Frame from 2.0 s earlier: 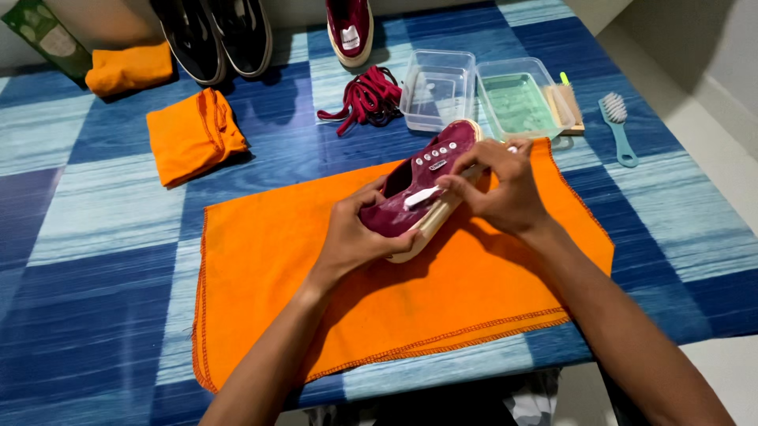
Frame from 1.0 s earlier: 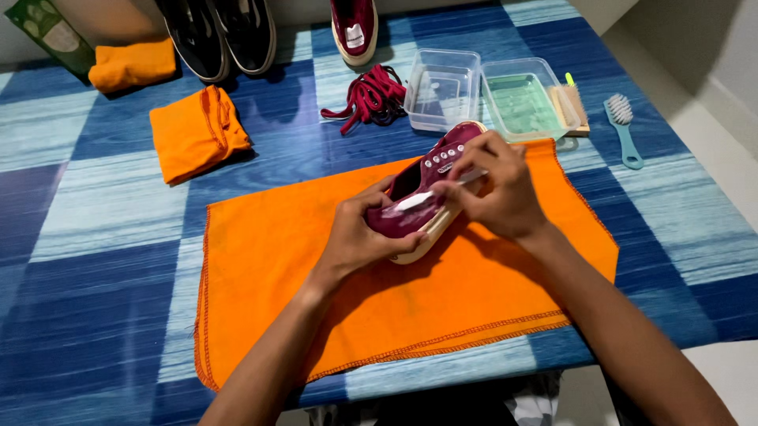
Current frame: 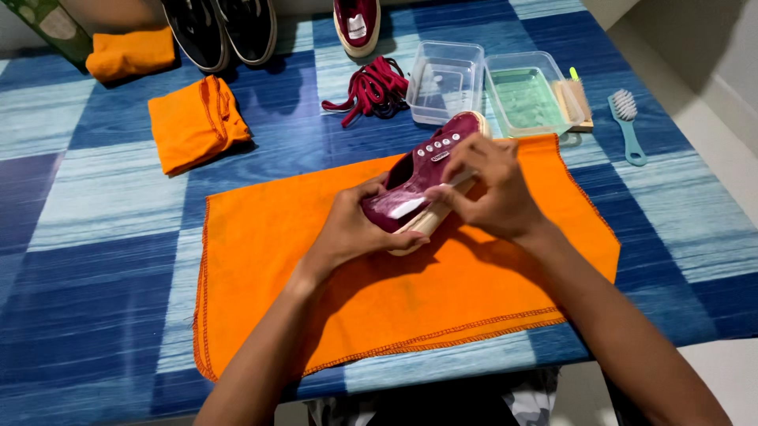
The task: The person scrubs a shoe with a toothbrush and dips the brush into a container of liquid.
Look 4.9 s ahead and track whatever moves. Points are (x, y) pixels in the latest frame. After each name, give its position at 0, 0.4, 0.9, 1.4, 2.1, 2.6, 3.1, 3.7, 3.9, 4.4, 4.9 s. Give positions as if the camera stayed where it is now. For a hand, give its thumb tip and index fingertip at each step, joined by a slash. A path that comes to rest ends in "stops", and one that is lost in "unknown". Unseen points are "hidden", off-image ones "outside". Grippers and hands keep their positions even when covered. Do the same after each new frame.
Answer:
white toothbrush: (445, 189) (452, 184) (451, 186) (444, 194) (446, 198) (462, 186) (454, 190) (480, 168) (463, 183) (459, 181) (481, 162)
left hand: (418, 242)/(393, 209) (421, 245)/(397, 209) (421, 247)/(396, 212) (421, 244)/(397, 210) (391, 196)/(389, 218) stops
right hand: (428, 191)/(448, 181) (439, 184)/(456, 178) (435, 186)/(453, 180) (430, 194)/(450, 186) (425, 204)/(450, 197) (446, 186)/(471, 178) (439, 194)/(460, 190) (463, 168)/(489, 163) (445, 187)/(470, 181) (444, 182)/(470, 176) (463, 163)/(488, 158)

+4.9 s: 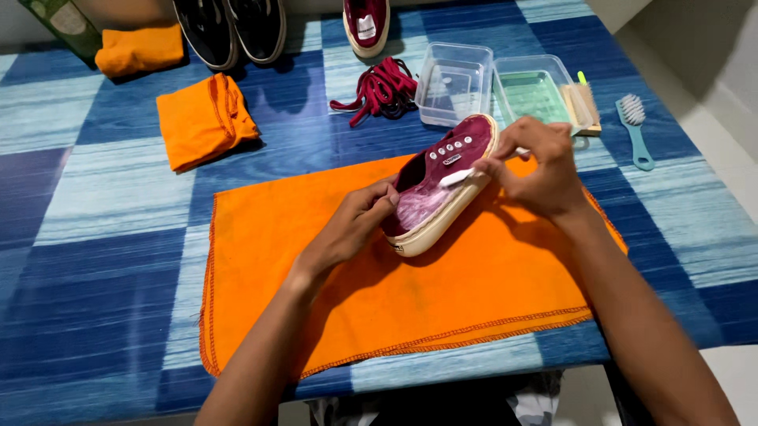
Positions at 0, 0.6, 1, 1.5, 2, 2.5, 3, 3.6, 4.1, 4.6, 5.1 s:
white toothbrush: (491, 163) (466, 176) (470, 175) (477, 171) (457, 186) (463, 179) (452, 193) (447, 203) (448, 204) (446, 206) (452, 200)
left hand: (398, 196)/(393, 218) (399, 195)/(396, 217) (399, 197)/(395, 219) (402, 197)/(398, 218) (423, 248)/(405, 215) (420, 254)/(405, 216) stops
right hand: (473, 164)/(498, 159) (448, 179)/(473, 178) (449, 179)/(475, 177) (458, 172)/(486, 170) (437, 184)/(465, 186) (443, 177)/(470, 176) (432, 194)/(460, 190) (429, 210)/(443, 200) (426, 211)/(439, 205) (425, 208)/(440, 205) (435, 204)/(449, 195)

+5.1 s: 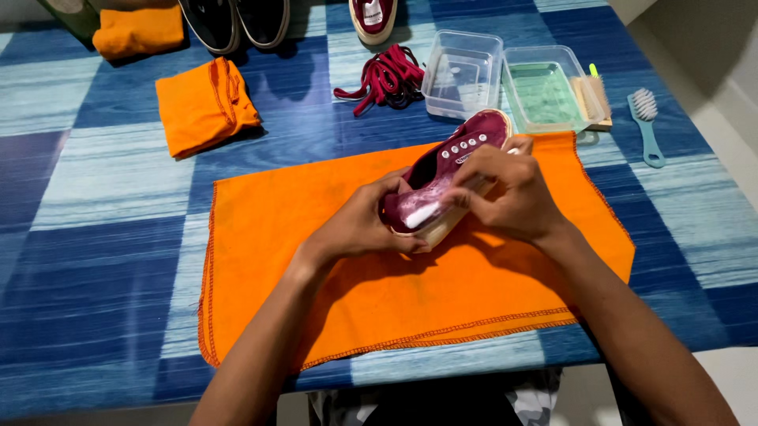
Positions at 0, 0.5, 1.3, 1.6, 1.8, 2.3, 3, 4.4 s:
white toothbrush: (457, 194) (463, 188) (456, 198) (484, 180) (483, 179) (501, 159) (489, 163) (499, 165)
left hand: (422, 248)/(410, 209) (421, 247)/(409, 208) (417, 247)/(409, 209) (418, 248)/(408, 209) (420, 248)/(410, 209) (424, 235)/(408, 207) (434, 229)/(423, 189) (429, 223)/(427, 182)
right hand: (439, 197)/(453, 188) (447, 194)/(461, 185) (431, 206)/(449, 202) (466, 183)/(477, 182) (469, 179)/(481, 175) (482, 162)/(496, 156) (469, 164)/(486, 158) (477, 168)/(488, 164)

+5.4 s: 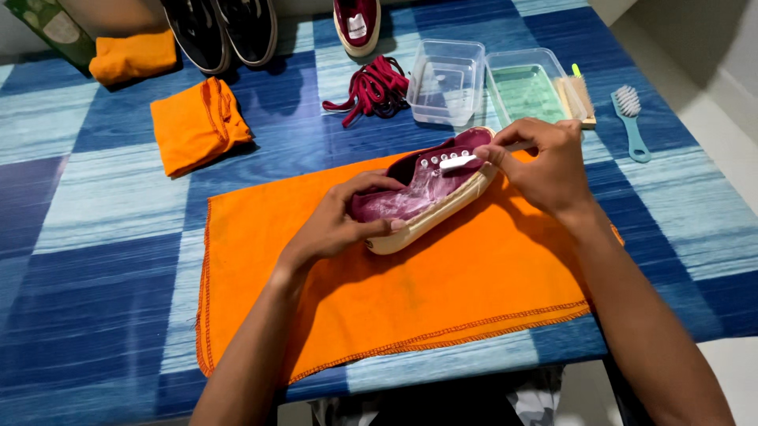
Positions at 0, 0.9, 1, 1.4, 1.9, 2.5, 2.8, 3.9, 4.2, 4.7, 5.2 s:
maroon canvas sneaker: (424, 191) (426, 192) (425, 192) (423, 191) (422, 191) (424, 193) (425, 193) (428, 196) (428, 200) (430, 199) (408, 188)
white toothbrush: (497, 150) (501, 156) (492, 160) (478, 166) (490, 161) (471, 184) (497, 168) (492, 165) (465, 190) (467, 184) (449, 193)
left hand: (399, 230)/(402, 188) (400, 231)/(404, 189) (399, 230)/(403, 188) (397, 227)/(402, 187) (398, 228)/(401, 187) (400, 228)/(403, 188) (399, 230)/(404, 189) (401, 236)/(408, 193) (404, 243)/(408, 200) (392, 267)/(403, 213) (395, 250)/(384, 180)
right hand: (476, 149)/(489, 152) (483, 157)/(499, 153) (472, 165)/(485, 160) (457, 170)/(469, 165) (476, 162)/(492, 157) (457, 188)/(471, 181) (483, 174)/(497, 166) (473, 168)/(488, 164) (444, 201)/(457, 192) (445, 193)/(459, 186) (442, 198)/(449, 186)

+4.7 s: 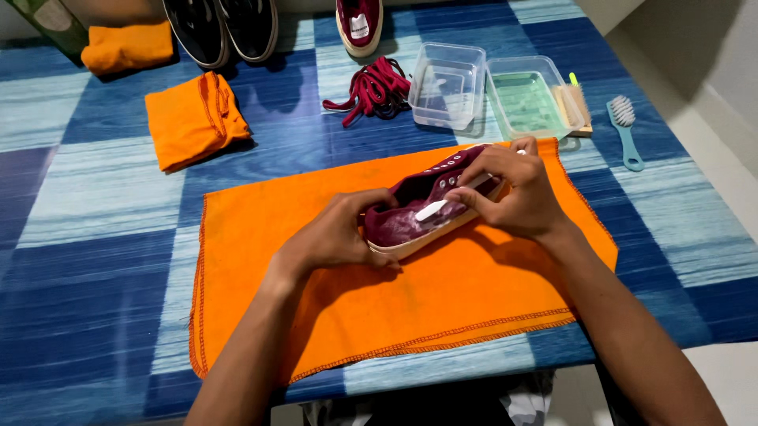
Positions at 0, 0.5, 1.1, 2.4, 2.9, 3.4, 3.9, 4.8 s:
maroon canvas sneaker: (429, 201) (408, 189) (409, 178) (416, 177) (413, 177) (412, 177) (414, 180) (415, 189)
white toothbrush: (467, 187) (448, 195) (441, 190) (445, 188) (440, 193) (462, 175) (466, 177) (427, 218)
left hand: (389, 268)/(401, 214) (394, 251)/(385, 181) (400, 226)/(381, 141) (415, 222)/(388, 144) (408, 227)/(381, 147) (405, 221)/(378, 153) (415, 231)/(384, 172) (422, 273)/(386, 219)
right hand: (445, 195)/(458, 188) (442, 200)/(448, 188) (439, 188)/(450, 176) (450, 188)/(460, 184) (437, 193)/(446, 187) (459, 173)/(469, 167) (457, 180)/(468, 176) (422, 223)/(437, 217)

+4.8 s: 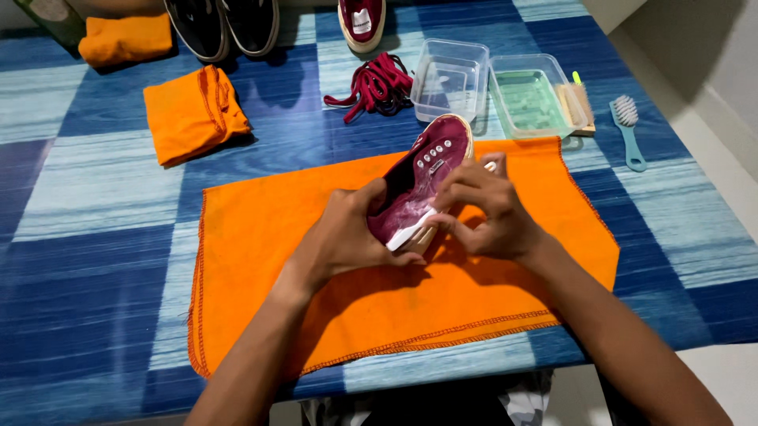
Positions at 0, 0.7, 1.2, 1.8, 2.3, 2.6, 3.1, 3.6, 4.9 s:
maroon canvas sneaker: (419, 185) (425, 194) (426, 196) stops
white toothbrush: (431, 214) (433, 215) (453, 192) (438, 204) (453, 194) (451, 199) (452, 197) (458, 192) (466, 193)
left hand: (425, 269)/(390, 214) (389, 221)/(387, 225) (390, 221)/(390, 229) (398, 254)/(409, 221) (402, 258)/(414, 220) stops
right hand: (426, 219)/(440, 213) (431, 220)/(444, 213) (446, 194)/(458, 185) (429, 207)/(443, 197) (448, 198)/(463, 190) (449, 202)/(464, 195) (443, 203)/(457, 196) (452, 198)/(470, 191) (461, 196)/(477, 190)

